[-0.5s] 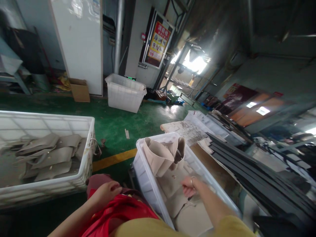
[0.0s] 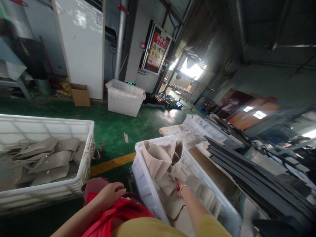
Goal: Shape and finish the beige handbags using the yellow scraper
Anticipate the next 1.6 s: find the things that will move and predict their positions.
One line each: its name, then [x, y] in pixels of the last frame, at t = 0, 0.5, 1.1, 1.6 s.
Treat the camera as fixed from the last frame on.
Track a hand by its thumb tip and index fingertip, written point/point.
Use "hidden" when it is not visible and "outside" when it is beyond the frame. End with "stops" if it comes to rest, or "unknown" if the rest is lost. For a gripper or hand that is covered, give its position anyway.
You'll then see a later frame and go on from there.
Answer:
beige handbag with metal clasp: [169, 184] [192, 168] [149, 142] [143, 141]
left hand: [125, 189]/[124, 194] [124, 186]/[122, 192] [95, 152]/[94, 131] [106, 201]/[110, 171]

